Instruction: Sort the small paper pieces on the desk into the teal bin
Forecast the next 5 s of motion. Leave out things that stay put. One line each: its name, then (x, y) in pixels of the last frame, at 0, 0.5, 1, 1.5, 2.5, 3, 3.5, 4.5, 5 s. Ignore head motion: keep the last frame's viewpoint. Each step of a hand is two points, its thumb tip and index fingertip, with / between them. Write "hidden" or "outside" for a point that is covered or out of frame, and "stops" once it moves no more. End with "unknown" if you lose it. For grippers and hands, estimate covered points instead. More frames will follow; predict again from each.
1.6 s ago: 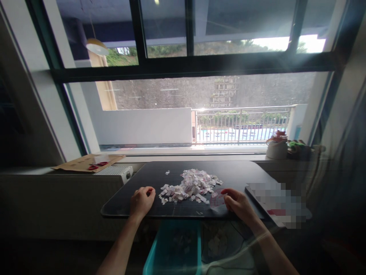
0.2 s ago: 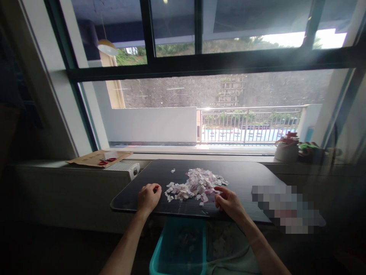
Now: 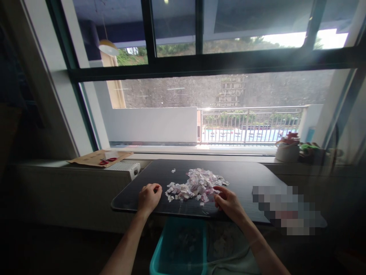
left hand: (159, 187)/(160, 189) (175, 191)/(176, 191) (204, 204)/(202, 206) (200, 200)/(202, 204) (196, 192)/(198, 192) (196, 188)/(199, 190) (197, 193)/(199, 193) (160, 190)/(161, 189) (160, 190)/(162, 190)

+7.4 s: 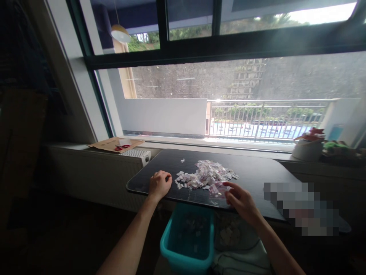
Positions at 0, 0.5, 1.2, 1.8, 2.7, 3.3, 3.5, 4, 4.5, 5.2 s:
clear plastic protractor: (218, 192) (228, 191) (229, 194) (230, 196) stops
left hand: (170, 177)/(171, 177) (170, 176)/(171, 177) (170, 176)/(171, 177) (170, 177)/(171, 177) (170, 176)/(172, 176) outside outside outside (222, 221)/(231, 227) (167, 171)/(170, 170)
right hand: (225, 192)/(221, 184) (235, 190)/(232, 184) (234, 192)/(230, 187) (238, 193)/(233, 187) stops

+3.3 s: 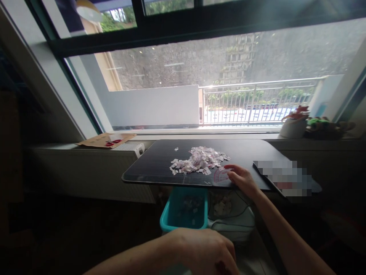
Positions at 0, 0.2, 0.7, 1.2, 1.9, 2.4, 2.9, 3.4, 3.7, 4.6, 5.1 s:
clear plastic protractor: (221, 176) (222, 176) (221, 176) (221, 177) (222, 176) (222, 178) (223, 177) (221, 177) (222, 175) (216, 167) (217, 169)
left hand: outside outside outside (214, 198)/(222, 202) (160, 160)/(164, 159) outside outside (209, 197)/(210, 198) (209, 179)/(211, 183) (188, 167)/(191, 164) (190, 168)/(192, 166)
right hand: (227, 172)/(223, 168) (227, 173)/(223, 169) (227, 173)/(223, 169) (228, 173)/(223, 169) (227, 174)/(225, 169) (227, 175)/(225, 170) (227, 174)/(224, 169) (227, 173)/(223, 169) (227, 172)/(224, 168) (222, 167)/(220, 166) (223, 168)/(221, 166)

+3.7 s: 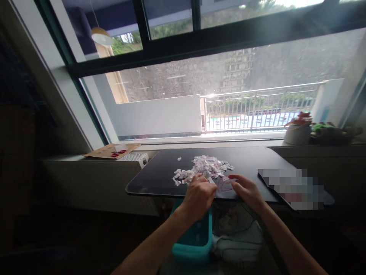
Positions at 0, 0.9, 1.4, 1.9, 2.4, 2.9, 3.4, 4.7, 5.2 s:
clear plastic protractor: (226, 186) (219, 176) (221, 179) (226, 180) (225, 177) (223, 177) stops
left hand: (213, 190)/(215, 195) (191, 177)/(194, 174) (194, 178)/(195, 176) (193, 178)/(194, 176) (205, 187)/(209, 186) (207, 193)/(211, 191) (184, 183)/(187, 174) (223, 252)/(216, 248) (227, 249)/(220, 253)
right hand: (231, 183)/(227, 178) (225, 176)/(224, 176) (226, 178)/(224, 176) (231, 176)/(229, 174) (230, 176)/(229, 174) (229, 176)/(227, 175) (227, 178)/(224, 176) stops

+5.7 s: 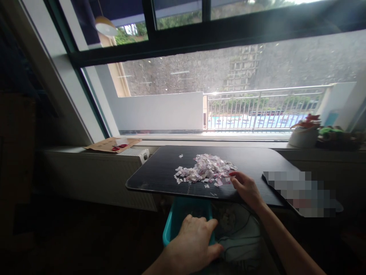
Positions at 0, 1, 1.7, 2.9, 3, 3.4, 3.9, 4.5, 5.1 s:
clear plastic protractor: (225, 180) (225, 178) (225, 179) (229, 175) (230, 176) (234, 175) (237, 181) (236, 187) (229, 177)
small paper scrap: hidden hidden hidden hidden hidden (228, 179) (227, 187) (229, 198) hidden
left hand: (222, 250)/(217, 233) (236, 252)/(234, 245) (236, 269)/(242, 260) (167, 162)/(169, 161) (165, 163)/(167, 162) (168, 169)/(169, 166) (169, 170)/(169, 168) stops
right hand: (232, 177)/(229, 176) (231, 177)/(228, 176) (231, 177)/(228, 177) (235, 174)/(233, 173) (235, 176)/(233, 175) (240, 175)/(238, 172) (242, 177)/(239, 176) (243, 182)/(240, 182) (235, 175)/(232, 174)

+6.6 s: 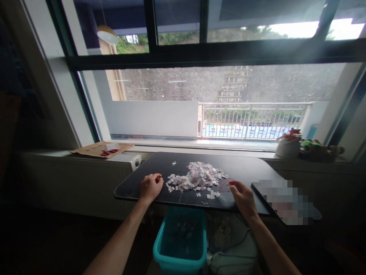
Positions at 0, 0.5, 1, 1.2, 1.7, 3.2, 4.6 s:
small paper scrap: (217, 194) (217, 202) (219, 207) (219, 211) hidden hidden hidden
small paper strip: (212, 195) (212, 195) (214, 199) (214, 200) (217, 208) hidden hidden
small paper scrap: hidden (209, 198) (209, 198) (209, 198) (209, 198) (209, 198) (216, 205)
right hand: (231, 186)/(228, 184) (230, 189)/(227, 188) (230, 190)/(227, 190) (229, 191)/(226, 192) (228, 191)/(225, 191) (231, 189)/(228, 187) (229, 194)/(227, 194)

